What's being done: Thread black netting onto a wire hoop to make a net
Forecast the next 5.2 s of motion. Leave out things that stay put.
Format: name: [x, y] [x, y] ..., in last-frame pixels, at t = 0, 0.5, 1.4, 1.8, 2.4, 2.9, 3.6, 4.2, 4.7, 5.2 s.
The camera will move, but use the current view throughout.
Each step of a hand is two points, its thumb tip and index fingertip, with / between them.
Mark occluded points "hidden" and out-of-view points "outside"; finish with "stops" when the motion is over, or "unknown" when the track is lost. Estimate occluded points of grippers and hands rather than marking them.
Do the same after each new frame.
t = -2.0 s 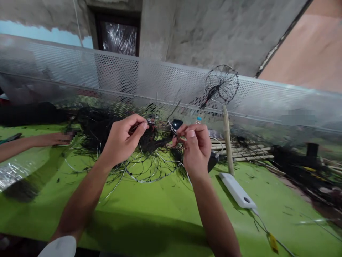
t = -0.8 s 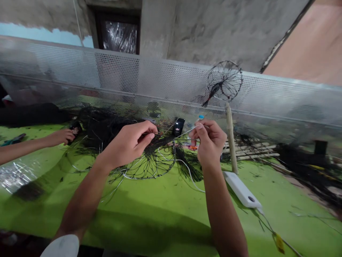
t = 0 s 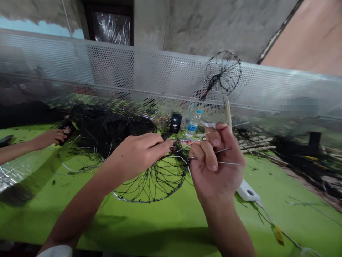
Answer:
wire hoop with black netting: [152, 177] [150, 179] [151, 178] [150, 179] [147, 176] [146, 204] [149, 208] [150, 207] [151, 208] [150, 204]
left hand: [165, 149]/[170, 145] [164, 146]/[168, 147] [162, 151]/[159, 152] [159, 148]/[159, 150] [159, 148]/[159, 148] [161, 161]/[159, 169] [157, 176]/[158, 176] [159, 177]/[156, 181] [161, 183]/[159, 187] [159, 178]/[159, 184]
right hand: [223, 126]/[216, 132] [232, 129]/[216, 133] [178, 137]/[167, 136] [176, 139]/[166, 139] [171, 145]/[163, 147] [165, 162]/[163, 161] [160, 174]/[160, 172] [162, 177]/[162, 179] [163, 176]/[165, 170] [160, 171]/[160, 173]

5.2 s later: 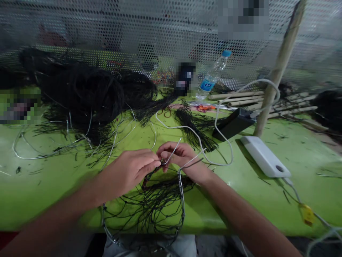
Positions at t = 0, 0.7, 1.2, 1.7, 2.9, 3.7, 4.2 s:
wire hoop with black netting: [144, 203] [143, 195] [143, 195] [140, 196] [134, 203] [133, 195] [134, 190]
left hand: [158, 163]/[158, 170] [152, 151]/[149, 162] [155, 155]/[153, 163] [155, 155]/[143, 170] [150, 156]/[144, 164] [152, 153]/[138, 165] [148, 146]/[139, 161]
right hand: [159, 154]/[160, 155] [160, 160]/[149, 146] [156, 161]/[148, 147] [157, 161]/[149, 147] [158, 134]/[163, 141] [155, 174]/[148, 180] [165, 160]/[168, 162]

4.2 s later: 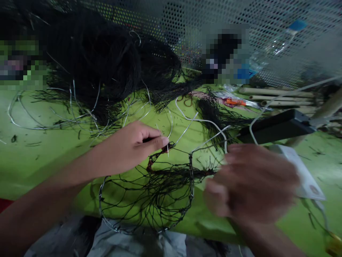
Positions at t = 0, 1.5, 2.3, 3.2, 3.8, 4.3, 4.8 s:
wire hoop with black netting: [148, 191] [167, 202] [164, 201] [166, 207] [159, 204] [156, 202] [162, 203]
left hand: [170, 140]/[154, 156] [180, 147]/[173, 151] [179, 153]/[171, 152] [179, 148]/[173, 156] [179, 153]/[170, 162] [177, 152]/[170, 161] [177, 150]/[170, 151]
right hand: [197, 165]/[198, 167] [170, 158]/[168, 155] [178, 159]/[176, 154] [186, 166]/[179, 161] [178, 177]/[172, 156] [163, 164]/[169, 163] [172, 159]/[171, 156]

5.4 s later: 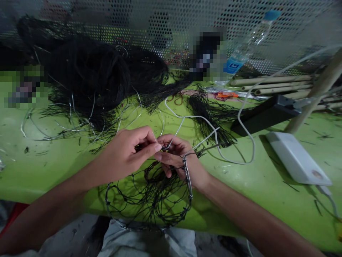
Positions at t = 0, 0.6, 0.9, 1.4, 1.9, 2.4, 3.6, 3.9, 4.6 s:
wire hoop with black netting: [150, 192] [140, 193] [144, 191] [146, 192] [144, 195] [146, 194] [147, 143] [132, 140] hidden
left hand: [160, 145]/[153, 151] [156, 143]/[150, 149] [158, 142]/[156, 142] [160, 144]/[161, 143] [159, 145]/[159, 148] [161, 145]/[161, 147] [150, 111]/[148, 132] unknown
right hand: [153, 159]/[156, 145] [157, 153]/[157, 132] [159, 150]/[166, 134] [160, 152]/[166, 144] [158, 157]/[163, 147] [158, 156]/[164, 146] unknown

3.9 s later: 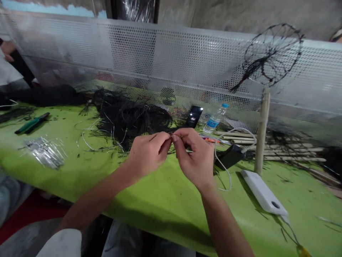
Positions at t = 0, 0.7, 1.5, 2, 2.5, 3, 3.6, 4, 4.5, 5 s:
wire hoop with black netting: [167, 148] [164, 146] [174, 140] [173, 148] [171, 147] [175, 143] [178, 138] [177, 141] [171, 145] [167, 149]
left hand: [170, 138]/[168, 144] [179, 114]/[176, 120] [185, 124]/[185, 126] [184, 126]/[180, 130] [181, 121]/[175, 128] [182, 121]/[180, 124] [179, 128]/[183, 126] [181, 125]/[180, 127] [185, 124]/[181, 129] [182, 123]/[175, 122]
right hand: [175, 136]/[174, 138] [177, 128]/[174, 123] [186, 131]/[188, 116] [180, 133]/[183, 126] [180, 125]/[181, 124] [180, 126]/[184, 125] [180, 131]/[184, 122] [183, 127]/[185, 119] [185, 131]/[188, 127] [182, 128]/[184, 124]

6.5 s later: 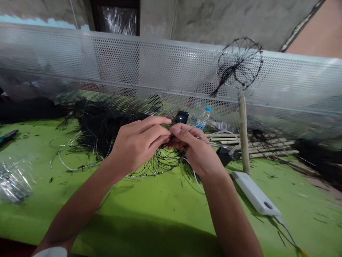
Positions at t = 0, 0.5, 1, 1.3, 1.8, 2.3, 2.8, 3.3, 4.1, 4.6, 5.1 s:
wire hoop with black netting: [153, 161] [154, 163] [150, 172] [158, 180] [156, 180] [152, 174] [154, 174] [155, 171] [147, 172] [146, 163] [154, 170]
left hand: [168, 133]/[169, 137] [165, 132]/[164, 136] [160, 135]/[159, 136] [162, 142]/[170, 135] [156, 143]/[174, 129] [155, 142]/[170, 131] [161, 139]/[162, 137] [162, 140]/[162, 139] [159, 139]/[159, 139] [159, 137]/[154, 143] [162, 133]/[170, 129]
right hand: [171, 128]/[170, 135] [169, 130]/[170, 138] [162, 136]/[163, 140] [165, 136]/[167, 143] [167, 136]/[166, 139] [162, 136]/[163, 140] [164, 136]/[165, 142] [162, 137]/[163, 144] [160, 138]/[160, 145] [159, 141]/[158, 151] [168, 134]/[169, 144]

